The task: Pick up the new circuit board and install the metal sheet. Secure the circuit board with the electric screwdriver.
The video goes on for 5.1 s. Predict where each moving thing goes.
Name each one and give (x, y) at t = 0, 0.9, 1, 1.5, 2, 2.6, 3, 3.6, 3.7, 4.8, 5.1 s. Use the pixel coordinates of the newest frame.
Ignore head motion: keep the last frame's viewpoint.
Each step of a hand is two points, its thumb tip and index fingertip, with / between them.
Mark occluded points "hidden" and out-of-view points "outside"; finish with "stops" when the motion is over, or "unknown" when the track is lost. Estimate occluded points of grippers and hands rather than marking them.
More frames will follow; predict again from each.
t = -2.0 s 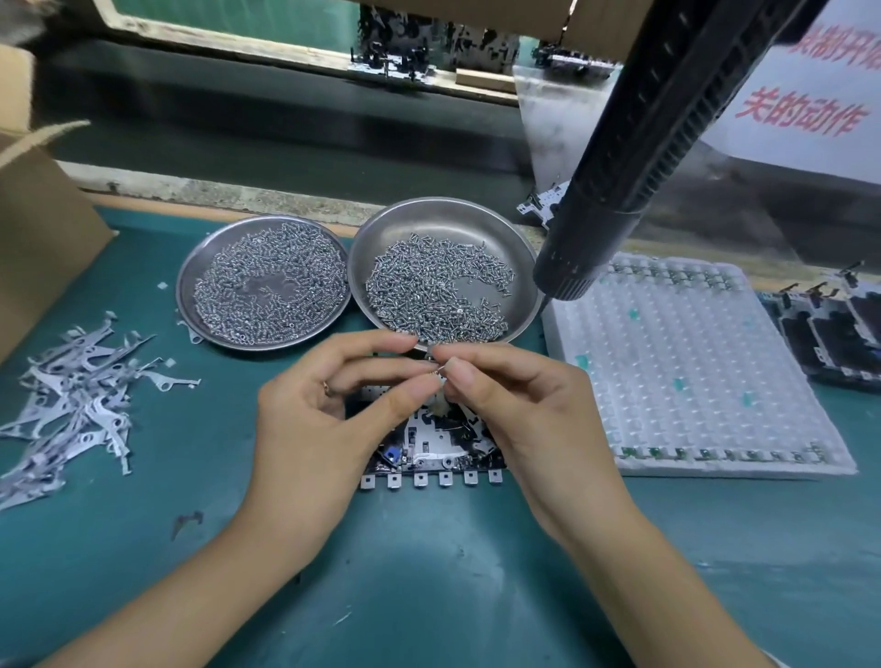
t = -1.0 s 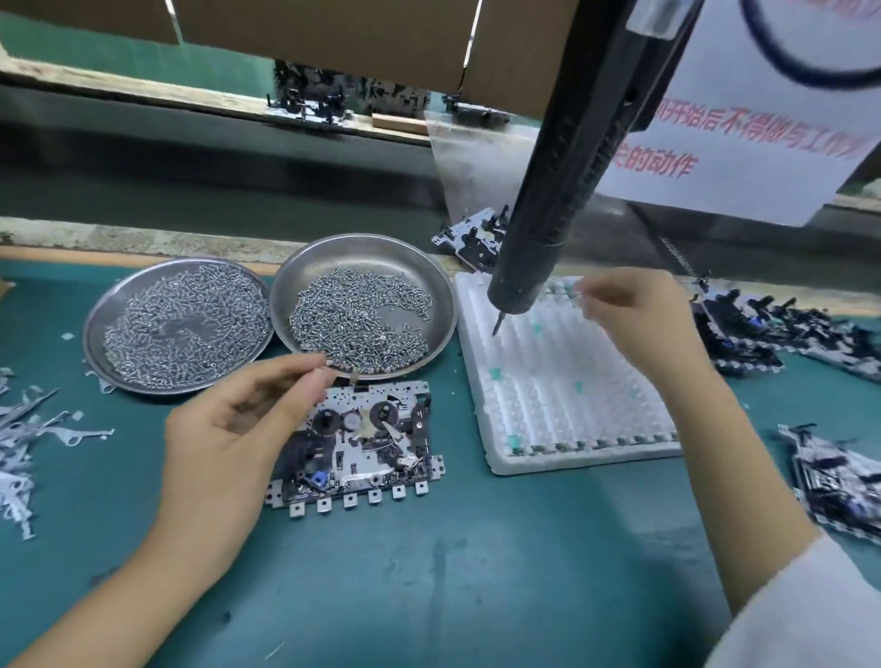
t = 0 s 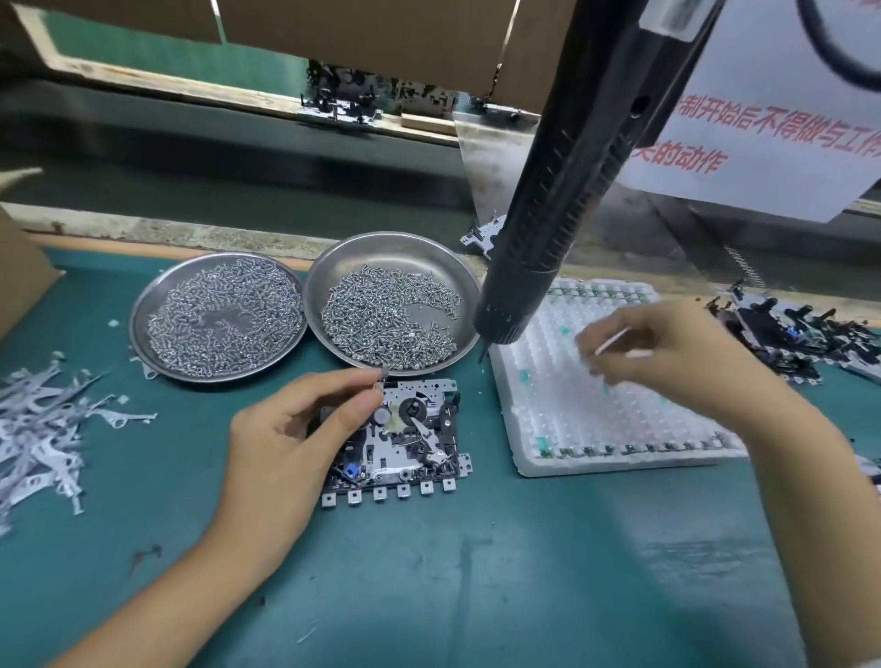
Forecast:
black electric screwdriver: (578, 145) (578, 145) (578, 145) (578, 145) (578, 145) (578, 145) (578, 145) (565, 181) (563, 175) hidden hidden
small green and metal component: (585, 359) (401, 401) (401, 403) (401, 412) (388, 441) (381, 464) (379, 470) (392, 473) (395, 472) (380, 474) (380, 473)
left hand: (380, 403)/(383, 365) (389, 418)/(394, 388) (391, 417)/(395, 389) (401, 426)/(399, 396) (406, 448)/(395, 386) (354, 445)/(369, 422) (386, 489)/(392, 440) (384, 485)/(394, 454) (386, 485)/(396, 453) (383, 481)/(386, 461) (383, 481)/(389, 458)
right hand: (577, 372)/(574, 369) (404, 413)/(399, 387) (403, 415)/(401, 389) (401, 419)/(393, 391) (398, 445)/(389, 423) (381, 480)/(371, 472) (387, 480)/(375, 465) (490, 206)/(621, 138) (485, 176)/(601, 118) unknown

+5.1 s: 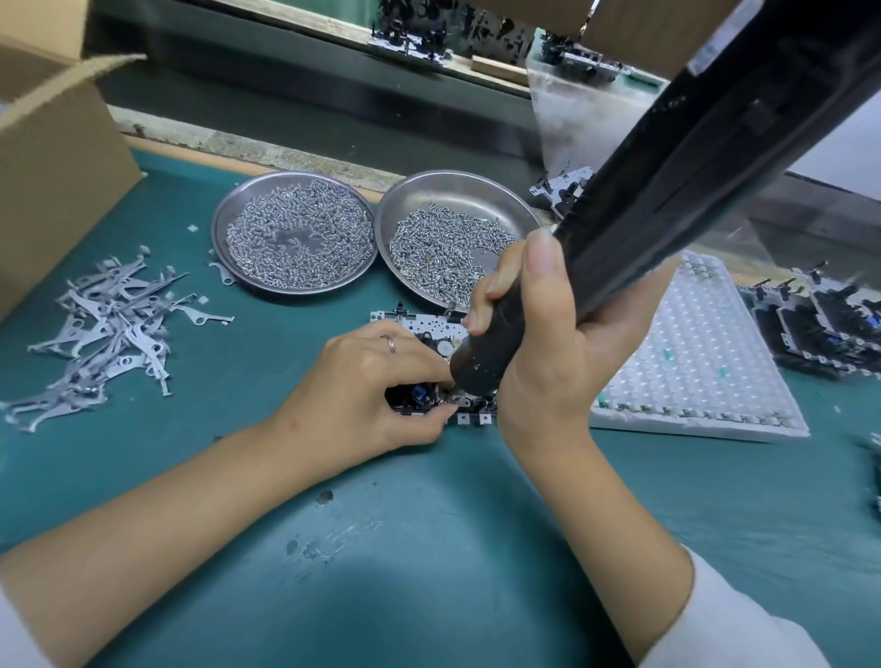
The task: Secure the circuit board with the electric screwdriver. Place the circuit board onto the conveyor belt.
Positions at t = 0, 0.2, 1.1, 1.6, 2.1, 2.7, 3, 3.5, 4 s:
black electric screwdriver: hidden hidden (669, 174) (738, 44) stops
black and silver circuit board: (440, 369) (440, 369) (440, 369) (435, 378) (614, 531) outside (853, 476) stops
black and silver circuit board: (563, 193) (563, 193) (563, 193) (563, 193) (563, 193) (563, 193) (563, 193) (571, 144) (588, 47)
left hand: (454, 404)/(461, 384) (452, 405)/(459, 386) (450, 405)/(461, 380) (373, 294)/(404, 288) (371, 301)/(405, 292) (457, 267)/(485, 252) unknown

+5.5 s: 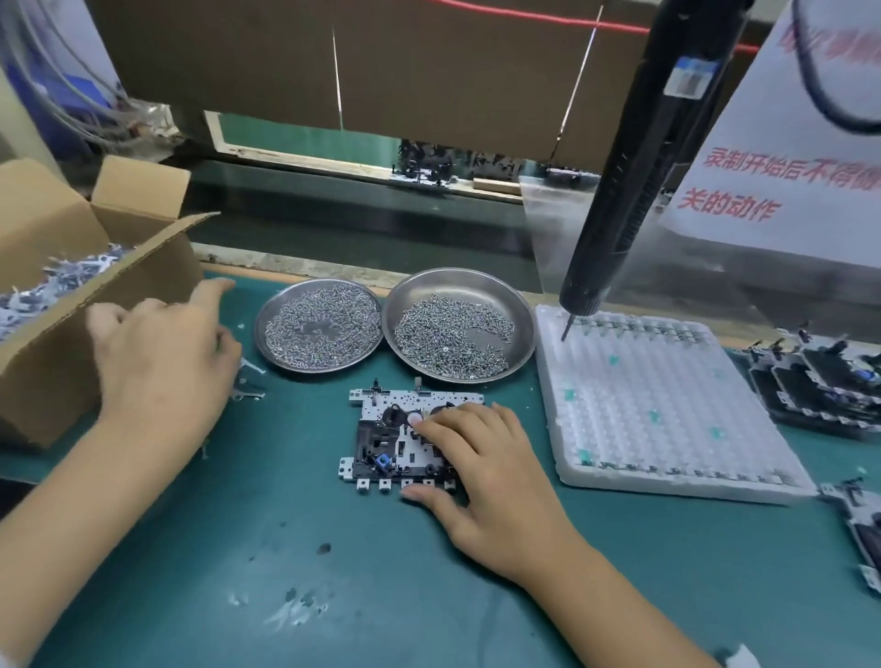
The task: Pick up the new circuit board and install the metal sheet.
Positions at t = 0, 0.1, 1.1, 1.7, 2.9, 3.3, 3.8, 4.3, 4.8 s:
thin metal sheet lever: hidden (328, 356) (438, 418) (429, 429) (428, 435) (429, 437) (431, 439) (424, 443) (424, 443)
left hand: (228, 327)/(234, 279) (320, 338)/(329, 277) (435, 412)/(438, 390) (432, 427)/(428, 416) (420, 438)/(429, 408) (414, 446)/(432, 408) (425, 449)/(434, 396) (344, 344)/(345, 334) (328, 315)/(326, 348)
right hand: (403, 477)/(419, 421) (407, 465)/(427, 410) (453, 420)/(443, 410) (450, 429)/(436, 416) (438, 446)/(440, 442) (444, 444)/(444, 446) (473, 405)/(461, 412) (472, 407)/(461, 414) (467, 410)/(455, 416)

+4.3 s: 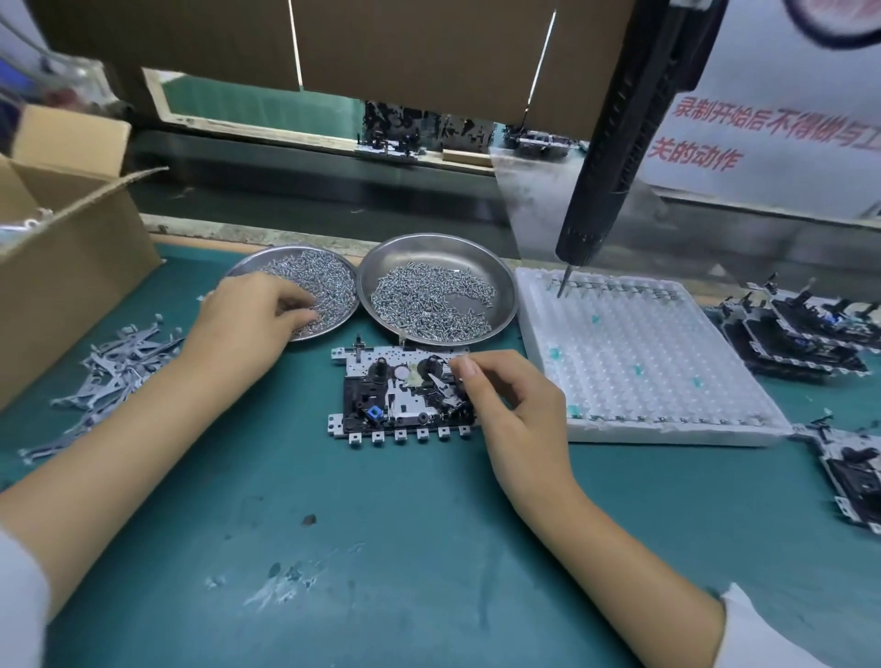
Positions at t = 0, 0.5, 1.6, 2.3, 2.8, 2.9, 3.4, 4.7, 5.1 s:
left hand: (313, 309)/(313, 300) (294, 272)/(292, 311) (371, 313)/(374, 301) (386, 334)/(389, 318) (404, 333)/(407, 313) (407, 330)/(413, 311) (431, 346)/(434, 331) (433, 364)/(440, 326) (409, 346)/(421, 326)
right hand: (457, 362)/(445, 368) (452, 364)/(439, 372) (465, 303)/(451, 299) (459, 301)/(457, 286) (432, 313)/(436, 302) (419, 320)/(426, 305) (419, 343)/(423, 314) (424, 358)/(426, 332) (559, 319)/(550, 317)

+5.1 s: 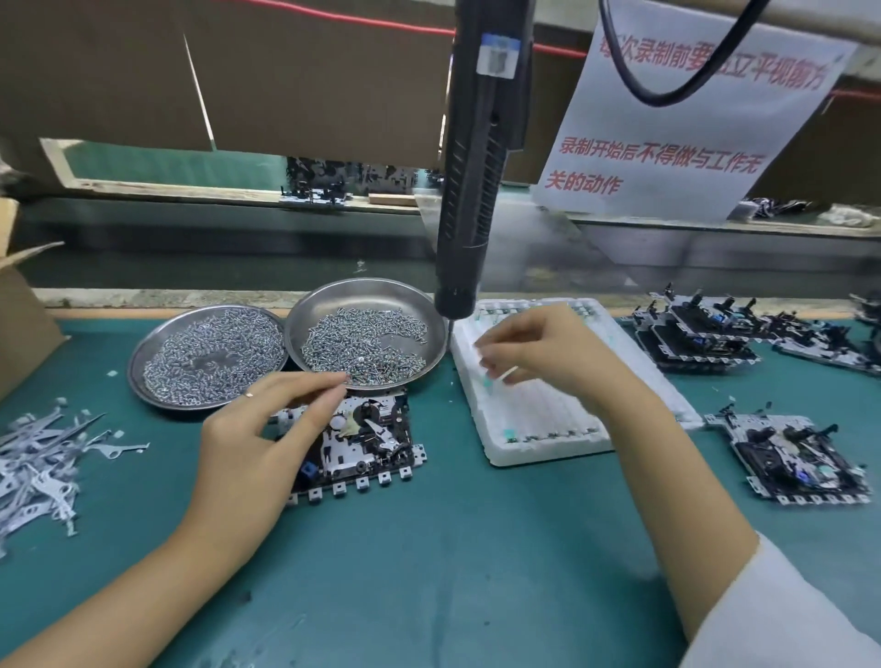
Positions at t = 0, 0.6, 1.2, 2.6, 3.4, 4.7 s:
small green and metal component: hidden (497, 306) (515, 364) (402, 399) (376, 411) (366, 423)
left hand: (339, 401)/(349, 379) (332, 388)/(340, 368) (335, 389)/(337, 371) (355, 404)/(363, 382) (369, 419)/(373, 396) (372, 422)/(368, 384)
right hand: (487, 352)/(479, 351) (522, 298)/(494, 295) (514, 370)/(507, 373) (399, 412)/(395, 384) (385, 424)/(383, 401) (375, 429)/(368, 408)

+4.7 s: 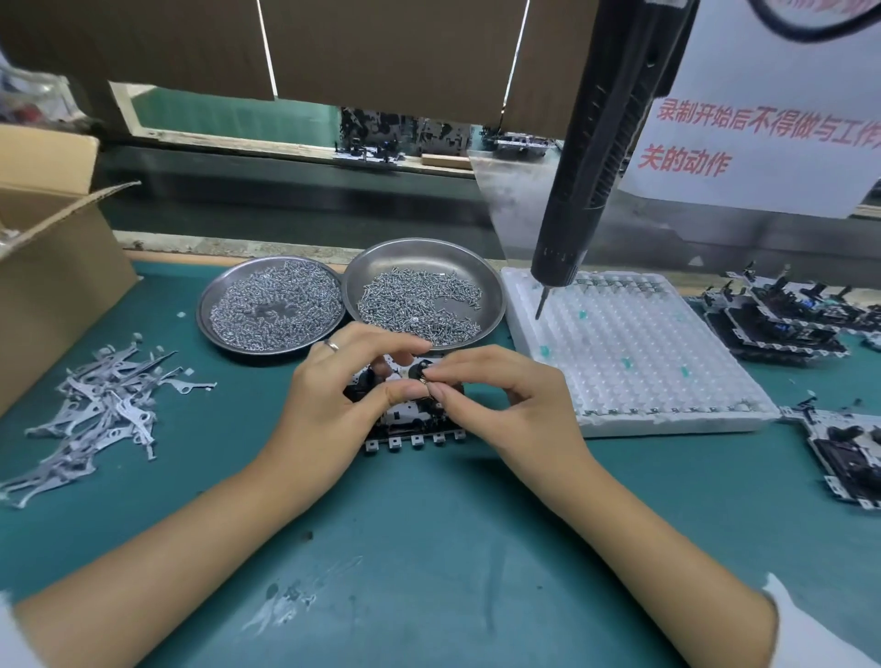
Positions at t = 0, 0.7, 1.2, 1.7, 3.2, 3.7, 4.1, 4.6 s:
small green and metal component: (425, 381) (432, 380) (430, 375) (434, 375) (434, 375) (408, 406) (399, 413) (398, 413)
left hand: (431, 380)/(431, 341) (419, 434)/(416, 412) (418, 421)/(414, 418) (415, 426)/(419, 417) (393, 410)/(413, 377) (376, 384)/(403, 370) (376, 385)/(398, 376) (402, 432)/(414, 385)
right hand: (433, 388)/(427, 366) (440, 383)/(434, 361) (437, 381)/(435, 358) (440, 381)/(438, 360) (441, 382)/(439, 359) (405, 412)/(398, 406) (402, 420)/(392, 413) (404, 423)/(392, 409)

